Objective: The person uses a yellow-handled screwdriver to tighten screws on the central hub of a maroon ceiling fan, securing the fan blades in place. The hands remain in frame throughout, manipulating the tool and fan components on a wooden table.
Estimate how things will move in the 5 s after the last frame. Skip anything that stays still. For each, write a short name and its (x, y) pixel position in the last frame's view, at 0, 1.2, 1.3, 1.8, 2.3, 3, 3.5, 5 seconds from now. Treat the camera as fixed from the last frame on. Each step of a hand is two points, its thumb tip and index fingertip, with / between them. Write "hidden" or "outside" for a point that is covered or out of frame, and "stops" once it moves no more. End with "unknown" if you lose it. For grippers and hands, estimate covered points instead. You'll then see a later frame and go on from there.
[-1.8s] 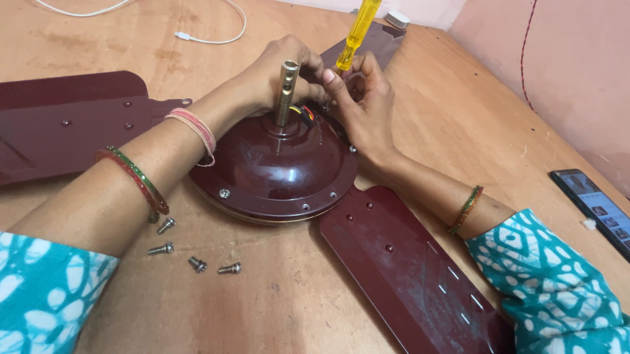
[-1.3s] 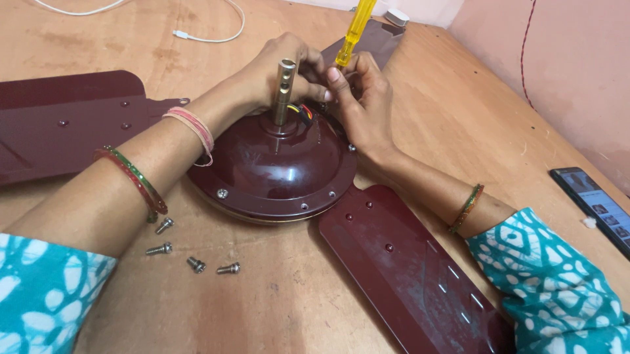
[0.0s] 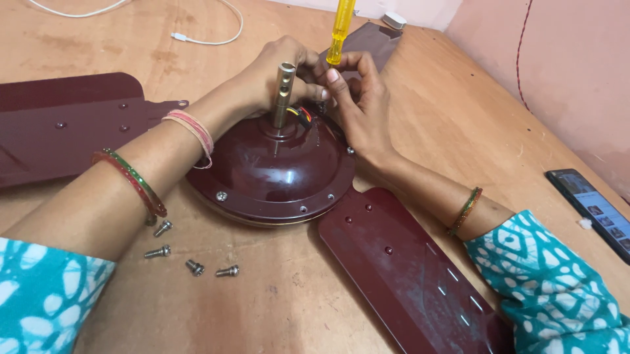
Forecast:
yellow-handled screwdriver: (338, 43) (346, 54) (345, 55) (336, 50) (336, 46) (336, 46) (338, 46) (335, 53)
right hand: (330, 72)/(334, 68) (360, 128)/(357, 110) (380, 134)/(379, 120) (562, 123)/(573, 121) (576, 174)/(587, 185) (582, 185)/(586, 199) (589, 183)/(593, 198) outside/(345, 3)

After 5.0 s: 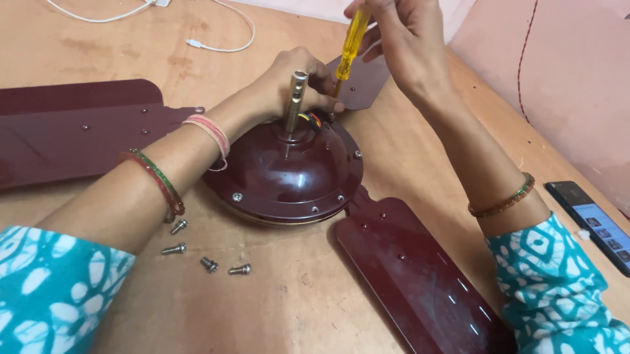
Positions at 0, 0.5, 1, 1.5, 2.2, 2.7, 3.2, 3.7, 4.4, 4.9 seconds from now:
yellow-handled screwdriver: (346, 61) (355, 58) (354, 57) (351, 59) (345, 60) (342, 51) (341, 56) (335, 53) (356, 58) (351, 56)
left hand: (336, 110)/(326, 97) (338, 98)/(336, 93) (339, 93)/(337, 93) (339, 95)/(335, 95) (340, 98)/(331, 96) (337, 96)/(339, 92) (334, 100)/(328, 87) (332, 99)/(329, 89) (332, 98)/(331, 90) (330, 103)/(322, 91)

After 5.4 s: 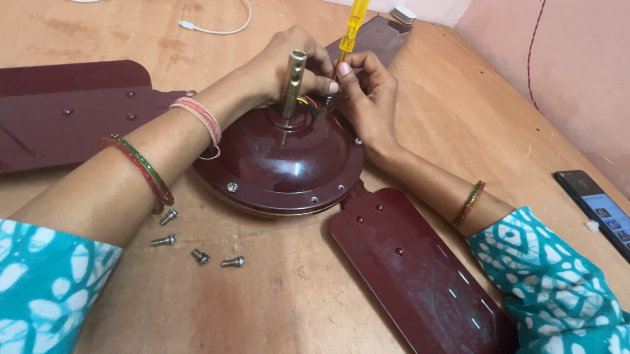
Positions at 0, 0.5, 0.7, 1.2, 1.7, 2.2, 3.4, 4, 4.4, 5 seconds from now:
yellow-handled screwdriver: (349, 37) (351, 38) (352, 37) (355, 38) (354, 39) (355, 38) (349, 38) (357, 37) (362, 39) (370, 49)

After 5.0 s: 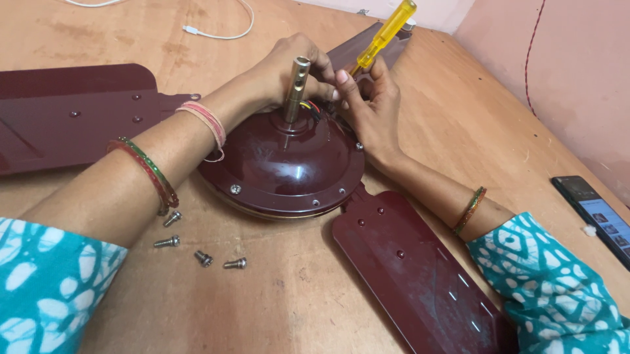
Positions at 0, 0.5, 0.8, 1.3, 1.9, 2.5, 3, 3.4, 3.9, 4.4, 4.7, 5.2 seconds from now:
left hand: (331, 98)/(326, 85) (333, 93)/(337, 81) (335, 97)/(339, 82) (339, 90)/(335, 86) (342, 81)/(337, 86) (338, 88)/(336, 85) (336, 89)/(337, 86) (335, 90)/(333, 86) (334, 90)/(328, 85) (335, 90)/(331, 83) (337, 89)/(335, 85) (335, 95)/(326, 85)
right hand: (340, 73)/(347, 72) (342, 73)/(341, 72) (344, 73)/(341, 68) (353, 68)/(348, 69) (354, 70)/(350, 71) (354, 69)/(349, 75) (346, 72)/(348, 73) (345, 71)/(350, 74) (347, 71)/(352, 76) (351, 69)/(352, 77) (353, 71)/(349, 80) (346, 72)/(350, 81)

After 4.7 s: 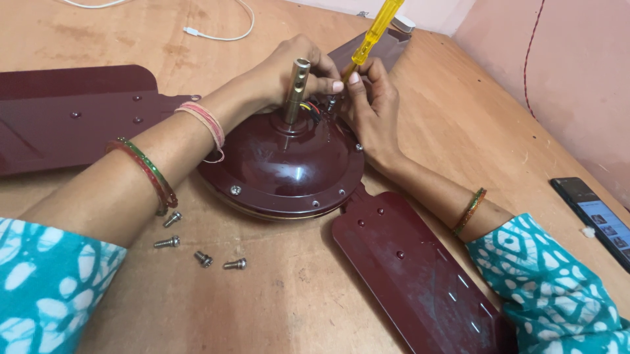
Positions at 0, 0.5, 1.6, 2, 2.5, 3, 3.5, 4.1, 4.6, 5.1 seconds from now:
yellow-handled screwdriver: (364, 50) (363, 51) (361, 49) (362, 51) (339, 40) (347, 40) (349, 47) (354, 52) (371, 56) (373, 55)
left hand: (337, 90)/(335, 87) (335, 97)/(326, 86) (334, 95)/(327, 85) (335, 95)/(332, 84) (334, 99)/(322, 89) (335, 95)/(326, 88) (336, 100)/(327, 89) (329, 102)/(330, 88) (333, 87)/(334, 89) (331, 104)/(334, 88)
right hand: (353, 72)/(349, 82) (346, 74)/(350, 83) (346, 74)/(349, 80) (348, 73)/(348, 82) (343, 75)/(345, 79) (339, 78)/(344, 75) (343, 77)/(345, 76) (336, 82)/(345, 84) (348, 76)/(344, 79) (349, 73)/(347, 78)

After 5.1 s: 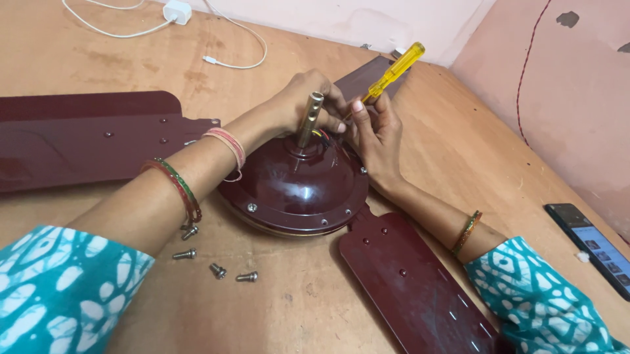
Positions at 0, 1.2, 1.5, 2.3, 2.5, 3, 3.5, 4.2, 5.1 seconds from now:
yellow-handled screwdriver: (379, 87) (378, 91) (381, 92) (375, 87) (378, 88) (380, 89) (388, 108) (363, 115) (392, 143)
left hand: (338, 128)/(342, 114) (324, 123)/(340, 109) (333, 113)/(342, 108) (331, 125)/(343, 109) (334, 126)/(342, 112) (334, 125)/(342, 115) (341, 111)/(344, 96) (337, 102)/(342, 92) (323, 95)/(307, 89)
right hand: (356, 102)/(354, 106) (355, 103)/(354, 104) (357, 103)/(354, 104) (352, 104)/(352, 107) (356, 101)/(353, 105) (357, 100)/(356, 101) (366, 96)/(364, 93) (336, 111)/(345, 99) (395, 153)/(389, 146)

